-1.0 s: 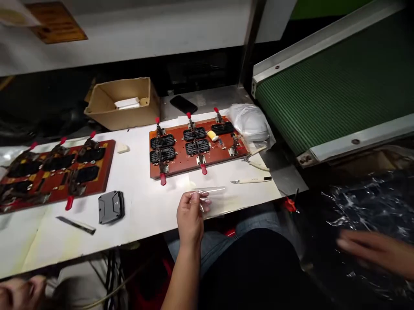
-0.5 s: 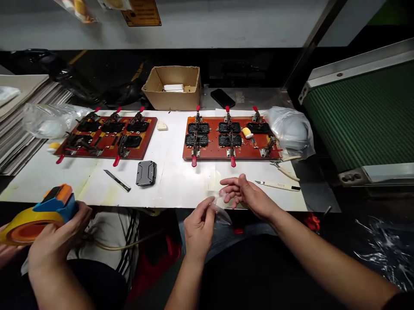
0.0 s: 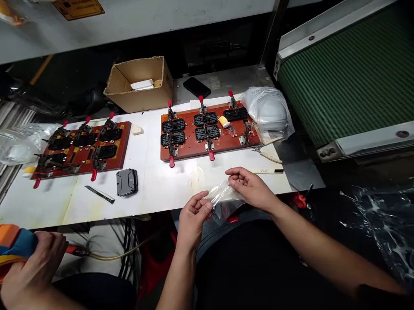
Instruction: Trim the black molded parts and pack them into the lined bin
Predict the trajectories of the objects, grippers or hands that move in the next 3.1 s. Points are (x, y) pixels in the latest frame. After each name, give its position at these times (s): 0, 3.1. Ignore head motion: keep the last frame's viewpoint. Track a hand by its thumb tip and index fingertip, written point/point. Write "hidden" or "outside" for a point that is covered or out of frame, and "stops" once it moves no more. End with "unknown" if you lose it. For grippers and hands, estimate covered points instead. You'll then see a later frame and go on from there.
clear plastic film strip: (222, 197) (239, 193)
left hand: (211, 202)/(207, 193) (215, 219)/(210, 210)
right hand: (228, 183)/(225, 175) (286, 167)/(284, 156)

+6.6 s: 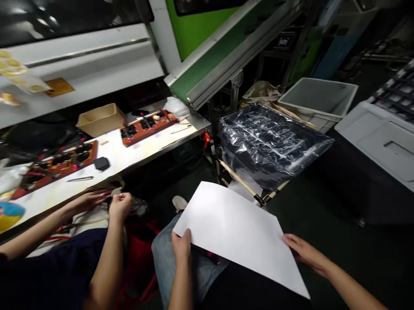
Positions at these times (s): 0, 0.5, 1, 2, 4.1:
large white sheet: (238, 232) (224, 207) (262, 127) (264, 143) (232, 120)
right hand: (282, 235)/(280, 242) (275, 195)/(269, 185) (311, 137)/(309, 129) (277, 149)/(286, 139) unknown

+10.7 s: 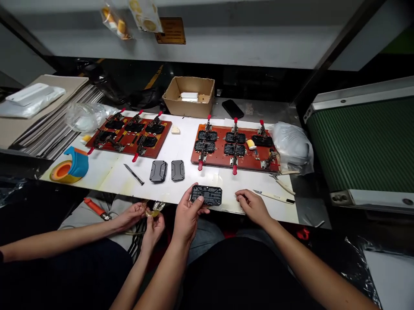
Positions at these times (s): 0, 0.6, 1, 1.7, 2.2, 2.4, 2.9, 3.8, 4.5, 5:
black molded part: (206, 195) (246, 144) (261, 148) (264, 150) stops
red-handled toggle clamp: (262, 128) (262, 128) (262, 128) (262, 128) (262, 128) (262, 128) (262, 128) (260, 130) (265, 120) (267, 123)
left hand: (205, 196)/(198, 183) (251, 140)/(245, 139) (268, 142)/(261, 140) (266, 152)/(263, 151) (262, 162)/(270, 157) (260, 163)/(270, 160) (218, 180)/(223, 179) (218, 180)/(223, 181) (218, 181)/(223, 182) (219, 183)/(223, 185)
right hand: (241, 197)/(237, 195) (244, 196)/(237, 193) (244, 197)/(237, 193) (244, 197)/(237, 193) (248, 198)/(242, 196) (275, 174)/(268, 168) (252, 168)/(248, 167) (253, 121)/(258, 121) (264, 110)/(270, 115) (264, 142)/(267, 140)

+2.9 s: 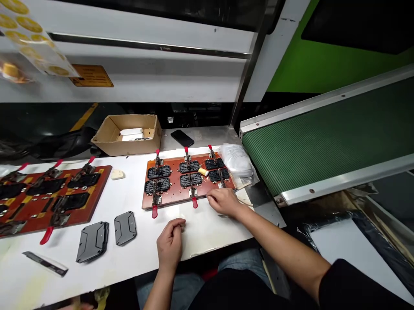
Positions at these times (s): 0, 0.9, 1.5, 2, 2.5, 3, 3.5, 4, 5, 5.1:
black molded part: (215, 164) (215, 164) (215, 164) (213, 165) (189, 247) (203, 256) (211, 247) (194, 254) (177, 264) (169, 265)
cream-handled nippers: (243, 195) (243, 195) (243, 195) (243, 195) (243, 195) (240, 190) (244, 229) (224, 247) (211, 268) (224, 252)
left hand: (178, 224)/(184, 221) (179, 224)/(186, 222) (179, 225)/(186, 224) (180, 228)/(186, 227) (202, 259)/(181, 229) (214, 255)/(198, 231) (226, 250)/(203, 227) (189, 265)/(180, 231) (172, 274)/(174, 241) (171, 269)/(170, 240)
right hand: (210, 197)/(207, 197) (202, 147)/(207, 146) (207, 139)/(214, 142) (214, 168)/(216, 165) (212, 259)/(205, 245) (248, 201)/(245, 196) (254, 234)/(246, 226) (225, 260)/(211, 241) (214, 280)/(211, 256) (226, 263)/(220, 242)

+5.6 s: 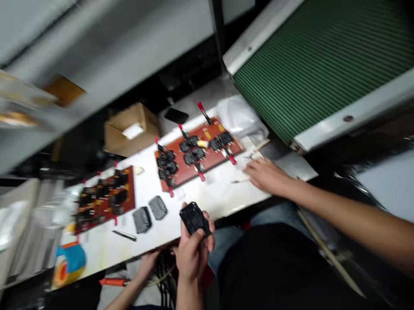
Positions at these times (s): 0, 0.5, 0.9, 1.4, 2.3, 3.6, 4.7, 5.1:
black molded part: (195, 220) outside (97, 171) (210, 229) (218, 232) (213, 222) (221, 227) (199, 209)
cream-handled trimming knife: (243, 180) (238, 187) (241, 187) (207, 233) (218, 215) (211, 227) (220, 217) (232, 179)
left hand: (201, 226)/(185, 203) (29, 87)/outside (86, 171)/(107, 161) (221, 238)/(208, 216) (229, 244)/(218, 217) (223, 233)/(212, 208) (233, 238)/(221, 211) (201, 209)/(188, 201)
right hand: (249, 174)/(242, 170) (241, 191)/(232, 189) (242, 190)/(234, 186) (224, 230)/(211, 226) (225, 212)/(217, 207) (227, 230)/(212, 225) (218, 229)/(224, 221) (233, 180)/(228, 172)

